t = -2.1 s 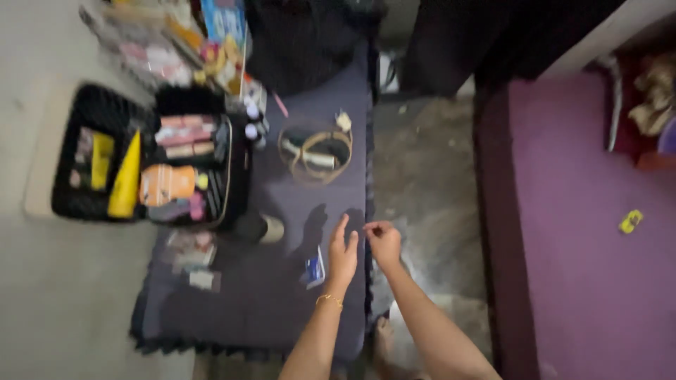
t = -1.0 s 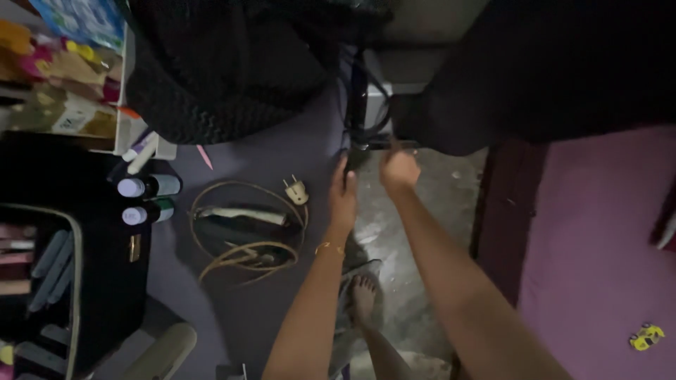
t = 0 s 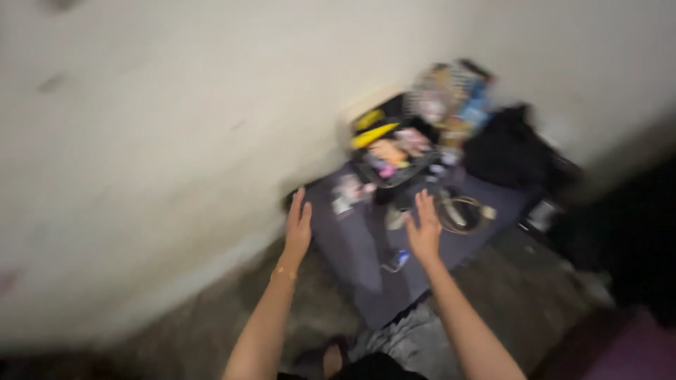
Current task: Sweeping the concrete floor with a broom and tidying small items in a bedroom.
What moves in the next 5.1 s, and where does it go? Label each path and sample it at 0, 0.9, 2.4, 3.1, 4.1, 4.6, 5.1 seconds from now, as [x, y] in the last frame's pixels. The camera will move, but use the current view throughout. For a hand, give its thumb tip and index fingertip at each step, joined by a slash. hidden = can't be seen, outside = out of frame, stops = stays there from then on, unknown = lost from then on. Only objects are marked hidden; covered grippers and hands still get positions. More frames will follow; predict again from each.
left hand: [310, 205]/[304, 189] outside outside unknown
right hand: [405, 215]/[418, 194] [60, 357]/[43, 351] unknown

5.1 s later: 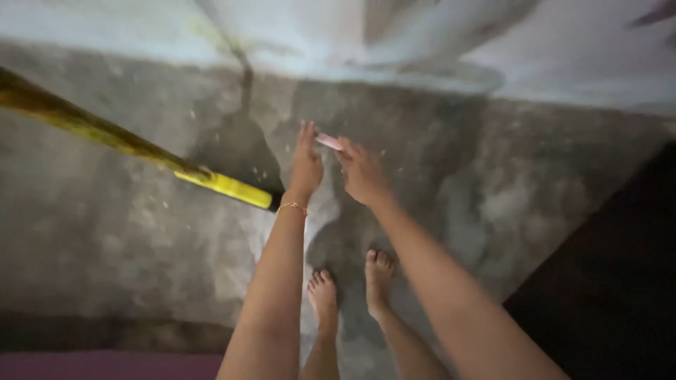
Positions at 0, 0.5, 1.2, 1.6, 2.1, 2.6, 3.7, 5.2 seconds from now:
small pink cosmetic tube: [328, 141] outside outside outside outside outside hidden hidden
left hand: [314, 158]/[312, 125] outside unknown
right hand: [344, 170]/[337, 151] outside unknown

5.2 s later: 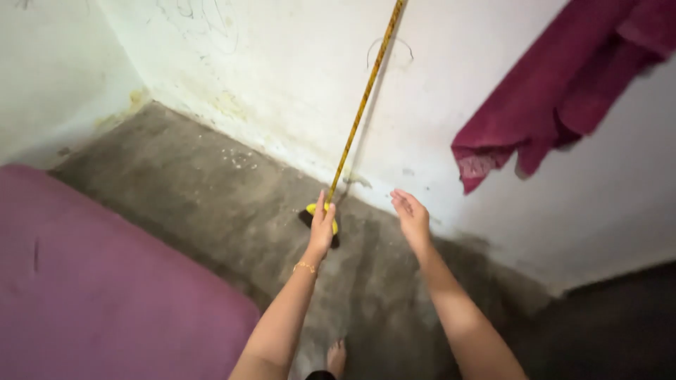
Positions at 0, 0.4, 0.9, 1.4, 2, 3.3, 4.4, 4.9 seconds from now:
yellow broom with leopard-print handle: [364, 100] [364, 100] [313, 83] [204, 50] [150, 46] [211, 83] [355, 173] [415, 242]
left hand: [333, 205]/[323, 192] [350, 129]/[336, 122] [312, 89]/[291, 85] [213, 53]/[213, 58] [152, 48]/[148, 44] [225, 107]/[227, 111] [358, 194]/[354, 191] [410, 249]/[409, 247]
right hand: [396, 201]/[395, 192] [408, 88]/[408, 85] [301, 6]/[304, 16] outside outside outside [324, 64]/[312, 67] [467, 166]/[443, 168]

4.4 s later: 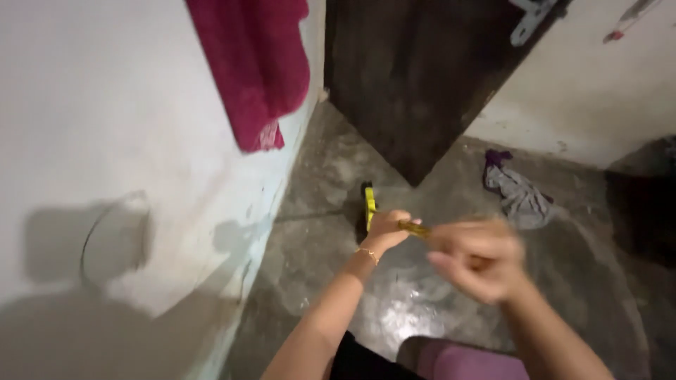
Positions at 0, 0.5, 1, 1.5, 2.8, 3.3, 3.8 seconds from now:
yellow broom with leopard-print handle: [404, 225] [436, 150] [438, 72] [469, 81] [600, 211] [567, 188] outside
left hand: [420, 220]/[404, 229] [422, 173]/[419, 173] [427, 93]/[425, 88] [465, 111]/[455, 118] [640, 185]/[612, 187] [555, 202]/[548, 199] outside/[670, 203]
right hand: [458, 248]/[482, 267] [531, 71]/[536, 93] [541, 39]/[535, 44] outside unknown

